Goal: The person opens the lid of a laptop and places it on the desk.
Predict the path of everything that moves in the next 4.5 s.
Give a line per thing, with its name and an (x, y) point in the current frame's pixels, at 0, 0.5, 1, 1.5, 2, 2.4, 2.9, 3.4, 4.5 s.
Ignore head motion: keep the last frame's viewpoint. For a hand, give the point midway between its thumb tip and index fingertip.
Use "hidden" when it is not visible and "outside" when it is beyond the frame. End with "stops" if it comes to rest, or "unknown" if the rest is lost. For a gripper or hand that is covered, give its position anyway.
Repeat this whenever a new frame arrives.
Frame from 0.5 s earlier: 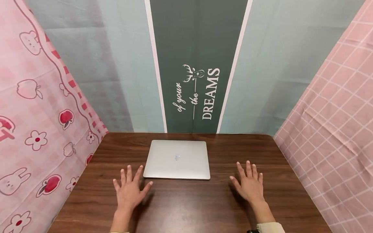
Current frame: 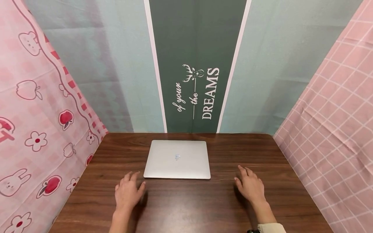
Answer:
left hand: (143, 179) (144, 181) (146, 176) (149, 175) (150, 173) (151, 174) (151, 173) (152, 173) (153, 176)
right hand: (243, 175) (237, 173) (228, 170) (219, 172) (215, 173) (212, 173) stops

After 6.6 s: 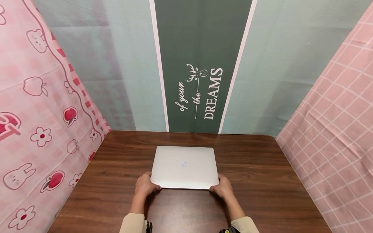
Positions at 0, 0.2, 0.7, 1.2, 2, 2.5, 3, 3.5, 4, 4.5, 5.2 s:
silver laptop: (185, 167) (186, 168) (189, 170) (192, 174) (195, 177) stops
left hand: (157, 183) (158, 184) (161, 187) (165, 190) (167, 194) (166, 195) (166, 194) (166, 193) stops
right hand: (219, 185) (220, 187) (224, 190) (228, 194) (232, 197) (233, 198) (232, 198) (231, 194) (213, 192) (202, 192) (196, 192)

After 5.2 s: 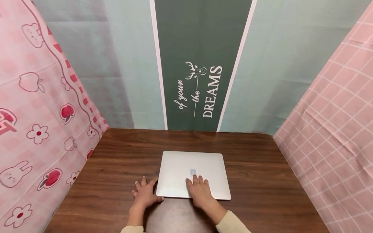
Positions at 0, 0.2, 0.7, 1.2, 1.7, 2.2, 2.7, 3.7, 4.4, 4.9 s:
right hand: (195, 190) (194, 191) (192, 190) (190, 191) (191, 192) (194, 190) (197, 187) (198, 176) (199, 161) (199, 157)

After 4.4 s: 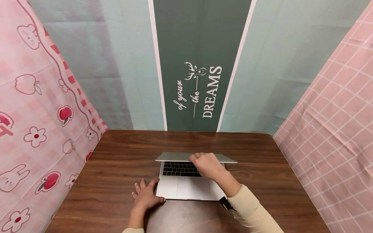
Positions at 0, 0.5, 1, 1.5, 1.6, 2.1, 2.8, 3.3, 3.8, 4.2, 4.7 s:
silver laptop: (194, 172) (194, 171) (194, 171) (195, 169) (195, 169) (195, 166) (194, 165) (195, 163) (194, 162) stops
right hand: (199, 162) (199, 158) (199, 158) (198, 147) (199, 146) (198, 134) (198, 131) (197, 127) (197, 124) (197, 122) (197, 120)

